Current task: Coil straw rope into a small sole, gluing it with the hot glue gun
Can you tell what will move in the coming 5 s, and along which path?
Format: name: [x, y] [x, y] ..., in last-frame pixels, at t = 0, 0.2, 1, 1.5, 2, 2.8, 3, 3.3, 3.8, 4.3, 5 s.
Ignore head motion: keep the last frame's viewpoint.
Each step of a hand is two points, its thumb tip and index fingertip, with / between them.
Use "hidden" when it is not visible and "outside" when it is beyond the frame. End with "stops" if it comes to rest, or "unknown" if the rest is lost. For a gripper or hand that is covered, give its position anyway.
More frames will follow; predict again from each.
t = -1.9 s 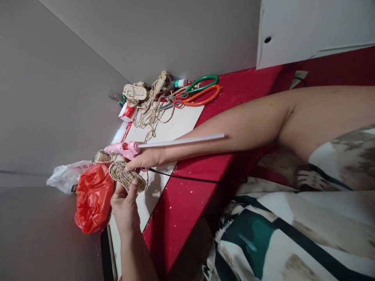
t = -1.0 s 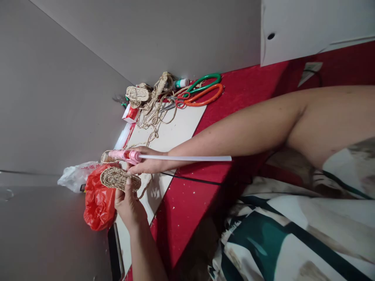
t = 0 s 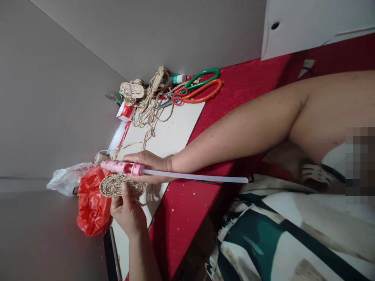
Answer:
pink hot glue gun: [123, 168] [124, 170] [124, 158] [128, 167] [126, 168] [128, 166] [128, 166] [129, 167] [129, 169] [127, 166] [124, 164]
coiled straw rope sole: [122, 187] [123, 187] [126, 189] [127, 197] [125, 199] [127, 197] [126, 198] [127, 198] [128, 199] [125, 196] [116, 185]
left hand: [124, 185]/[122, 179] [126, 184]/[125, 179] [122, 187]/[122, 178] [120, 190]/[120, 181] [117, 193]/[119, 183] [128, 194]/[124, 187] [129, 194]/[122, 190] [129, 194]/[122, 190] [130, 194]/[123, 190] [126, 193]/[121, 186] [113, 193]/[120, 186]
right hand: [126, 177]/[128, 176] [126, 179]/[127, 177] [123, 182]/[127, 178] [126, 197]/[132, 184] [123, 197]/[131, 187] [129, 191]/[133, 186] [130, 190]/[134, 184] [130, 192]/[135, 184] [129, 192]/[134, 187] [127, 187]/[131, 186] [131, 182]/[133, 177]

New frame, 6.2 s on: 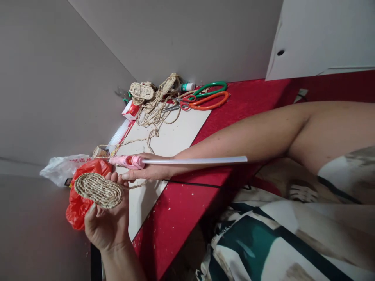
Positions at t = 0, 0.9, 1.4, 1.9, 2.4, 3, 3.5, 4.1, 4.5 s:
pink hot glue gun: [128, 162] [131, 150] [127, 175] [131, 177] [139, 160] [152, 176] stops
coiled straw rope sole: [98, 190] [115, 192] [134, 204] [138, 205] [146, 201] stops
left hand: [90, 204]/[103, 178] [106, 209]/[107, 178] [132, 199]/[131, 191] [138, 198]/[131, 191] [142, 195]/[140, 188] [145, 196]/[140, 191] stops
right hand: [124, 181]/[125, 179] [128, 176]/[132, 173] [135, 191]/[136, 180] [138, 193]/[138, 183] [138, 179]/[128, 178] [150, 191]/[159, 186] [150, 190]/[158, 187] [151, 190]/[153, 188] [151, 188]/[142, 188]

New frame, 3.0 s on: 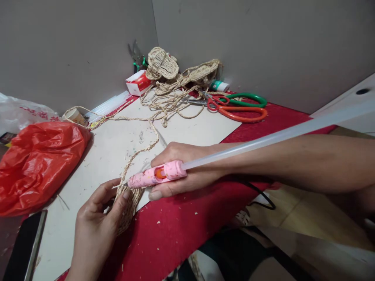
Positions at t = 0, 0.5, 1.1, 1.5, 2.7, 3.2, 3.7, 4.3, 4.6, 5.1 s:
pink hot glue gun: [157, 175] [155, 174] [155, 174] [156, 172] [156, 167] [157, 165] [161, 161] [163, 161] [164, 160] [162, 176]
coiled straw rope sole: [127, 206] [130, 205] [128, 205] [128, 205] [122, 203] [118, 205] [113, 202] [108, 200] [106, 200] [98, 200]
left hand: [129, 196]/[121, 184] [132, 198]/[123, 186] [130, 198]/[125, 186] [128, 197]/[122, 186] [118, 196]/[111, 184] [114, 195]/[106, 182] [106, 193]/[96, 180] [101, 190]/[93, 179] [98, 189]/[91, 178] [89, 189]/[82, 179]
right hand: [153, 199]/[160, 192] [152, 197]/[158, 192] [152, 195]/[149, 189] [152, 194]/[132, 186] [151, 188]/[131, 178] [151, 188]/[134, 178] [152, 185]/[131, 176] [153, 185]/[132, 178] [154, 187]/[136, 181] [157, 194]/[170, 180]

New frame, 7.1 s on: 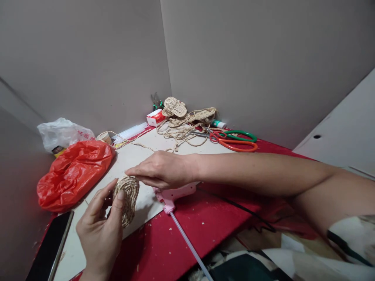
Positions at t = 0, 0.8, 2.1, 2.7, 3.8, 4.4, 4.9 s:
coiled straw rope sole: [127, 200] [121, 201] [136, 201] [136, 199] [137, 202] [137, 200] [139, 196]
left hand: [123, 196]/[112, 183] [115, 191]/[105, 182] [121, 191]/[116, 185] [124, 191]/[116, 179] [124, 192]/[120, 184] [119, 190]/[120, 186] [71, 190]/[71, 199]
right hand: [140, 181]/[127, 177] [138, 182]/[134, 179] [142, 193]/[134, 183] [142, 193]/[132, 183] [144, 196]/[132, 188] [144, 195]/[132, 188] [144, 189]/[132, 180]

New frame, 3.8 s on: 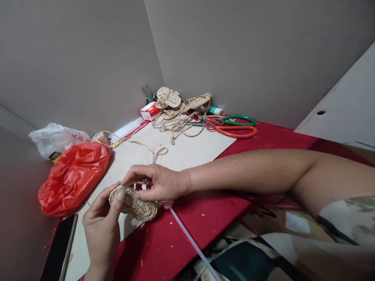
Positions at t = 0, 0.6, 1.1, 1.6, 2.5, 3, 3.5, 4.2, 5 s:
pink hot glue gun: [168, 204] [168, 204] [168, 204] [168, 204] [168, 204] [168, 204] [161, 190] [173, 158] [154, 176]
coiled straw rope sole: [133, 203] [133, 201] [134, 196] [134, 196] [124, 202] [123, 201] [112, 200] [112, 203] [119, 215]
left hand: [120, 194]/[116, 186] [114, 192]/[117, 187] [63, 199]/[64, 208] [127, 188]/[124, 180] [118, 188]/[114, 181] [116, 186]/[113, 180] [107, 186]/[100, 184] [106, 188]/[101, 184] [107, 190]/[109, 185]
right hand: [139, 197]/[125, 190] [139, 195]/[125, 189] [139, 188]/[125, 181] [139, 188]/[126, 180] [136, 184]/[123, 183] [135, 179]/[122, 175] [175, 191]/[167, 185] [178, 179]/[173, 178] [158, 191]/[142, 190]

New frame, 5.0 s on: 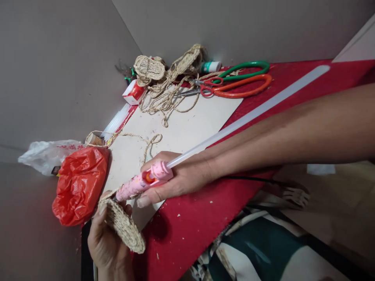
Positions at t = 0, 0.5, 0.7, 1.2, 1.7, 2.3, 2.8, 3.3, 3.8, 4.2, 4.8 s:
pink hot glue gun: [144, 181] [146, 184] [145, 185] [145, 185] [145, 186] [146, 188] [147, 188] [147, 190] [148, 192] [149, 193] [150, 194]
coiled straw rope sole: [122, 225] [126, 226] [127, 226] [128, 229] [130, 229] [128, 229] [126, 230] stops
left hand: [102, 206]/[105, 197] [97, 201]/[109, 197] [98, 200]/[112, 196] [96, 201]/[113, 196] [100, 201]/[116, 195] [95, 201]/[115, 191] [95, 199]/[114, 191] [95, 199]/[113, 196] stops
right hand: [145, 207]/[130, 206] [146, 208]/[130, 204] [146, 208]/[132, 206] [145, 208]/[126, 203] [144, 209]/[127, 206] [146, 212]/[127, 206] [147, 213]/[130, 209] [149, 215]/[137, 214] [149, 219]/[139, 217] [150, 220]/[166, 210] [152, 222]/[169, 213]

